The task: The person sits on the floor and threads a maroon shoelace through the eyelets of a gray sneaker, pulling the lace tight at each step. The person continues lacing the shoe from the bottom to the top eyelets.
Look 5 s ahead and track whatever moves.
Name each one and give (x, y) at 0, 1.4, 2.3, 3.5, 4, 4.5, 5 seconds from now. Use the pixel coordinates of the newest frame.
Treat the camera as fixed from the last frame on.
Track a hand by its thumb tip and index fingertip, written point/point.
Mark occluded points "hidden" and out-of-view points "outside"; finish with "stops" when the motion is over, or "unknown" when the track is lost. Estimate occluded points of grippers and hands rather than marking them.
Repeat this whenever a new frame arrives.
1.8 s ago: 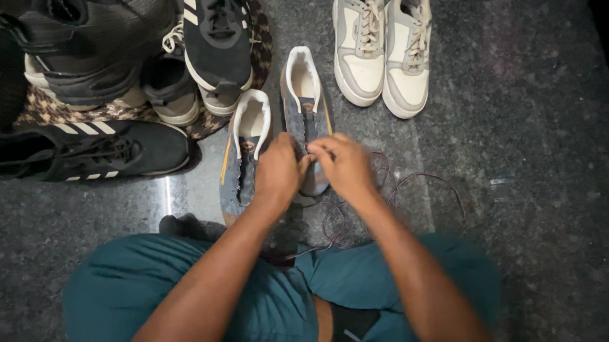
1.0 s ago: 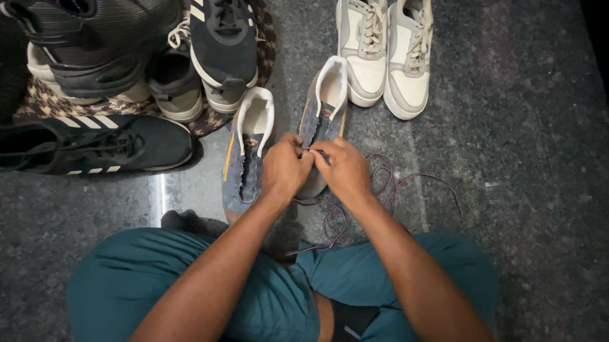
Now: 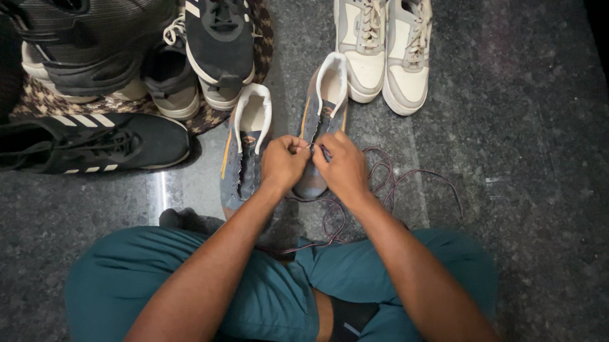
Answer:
maroon shoelace: (311, 146) (325, 164) (321, 154) (329, 146) (303, 157) (300, 155) (315, 154)
left hand: (307, 151)/(303, 147) (319, 151)/(313, 135) (315, 152)/(310, 148) (316, 140)/(316, 147) (299, 121)/(294, 133) (286, 138)/(274, 129) (306, 151)/(300, 155)
right hand: (315, 147)/(320, 144) (331, 133)/(338, 114) (334, 133)/(339, 112) (318, 168)/(349, 134) (315, 173)/(345, 139) stops

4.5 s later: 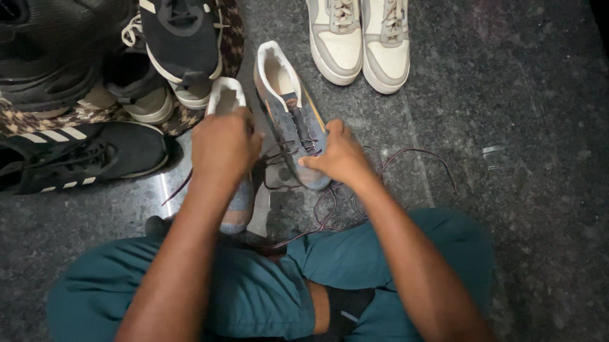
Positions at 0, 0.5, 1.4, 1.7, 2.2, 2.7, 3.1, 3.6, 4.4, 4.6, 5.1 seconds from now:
maroon shoelace: (281, 147) (299, 144) (303, 144) (302, 146) (300, 144) (296, 149) (296, 150) (296, 148) (302, 149) stops
left hand: (264, 132)/(251, 124) (289, 142)/(284, 146) (293, 150)/(278, 141) (294, 149)/(285, 148) (282, 145)/(283, 143) (287, 148)/(278, 142) (292, 155)/(282, 143) (293, 148)/(286, 145) (296, 146)/(286, 147) (293, 150)/(282, 150) (295, 156)/(284, 155)
right hand: (303, 163)/(332, 127) (304, 164)/(331, 127) (304, 162)/(329, 126) (305, 162)/(329, 126) (304, 161)/(329, 125) (306, 143)/(301, 142) (307, 143)/(307, 139) (303, 144)/(303, 140) (328, 131)/(326, 120) (323, 136)/(323, 124) (323, 138)/(325, 125)

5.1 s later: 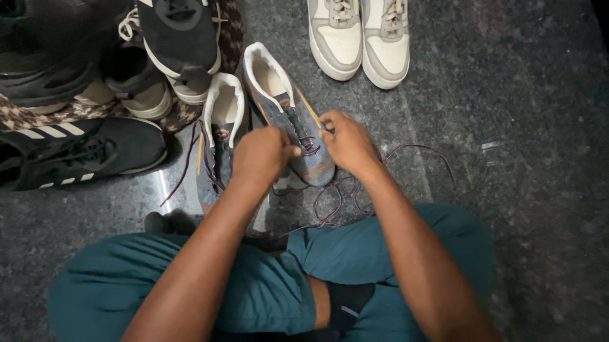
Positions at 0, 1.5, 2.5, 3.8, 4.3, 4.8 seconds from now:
maroon shoelace: (304, 146) (311, 161) (292, 115) (308, 142) stops
left hand: (294, 151)/(283, 150) (319, 134)/(313, 144) (256, 117)/(243, 122) (300, 132)/(298, 130) (306, 136)/(303, 136) (305, 134)/(303, 135)
right hand: (322, 134)/(324, 120) (311, 163)/(308, 168) (379, 112)/(371, 113) (313, 127)/(316, 127) (315, 127)/(316, 129) (317, 132)/(314, 129)

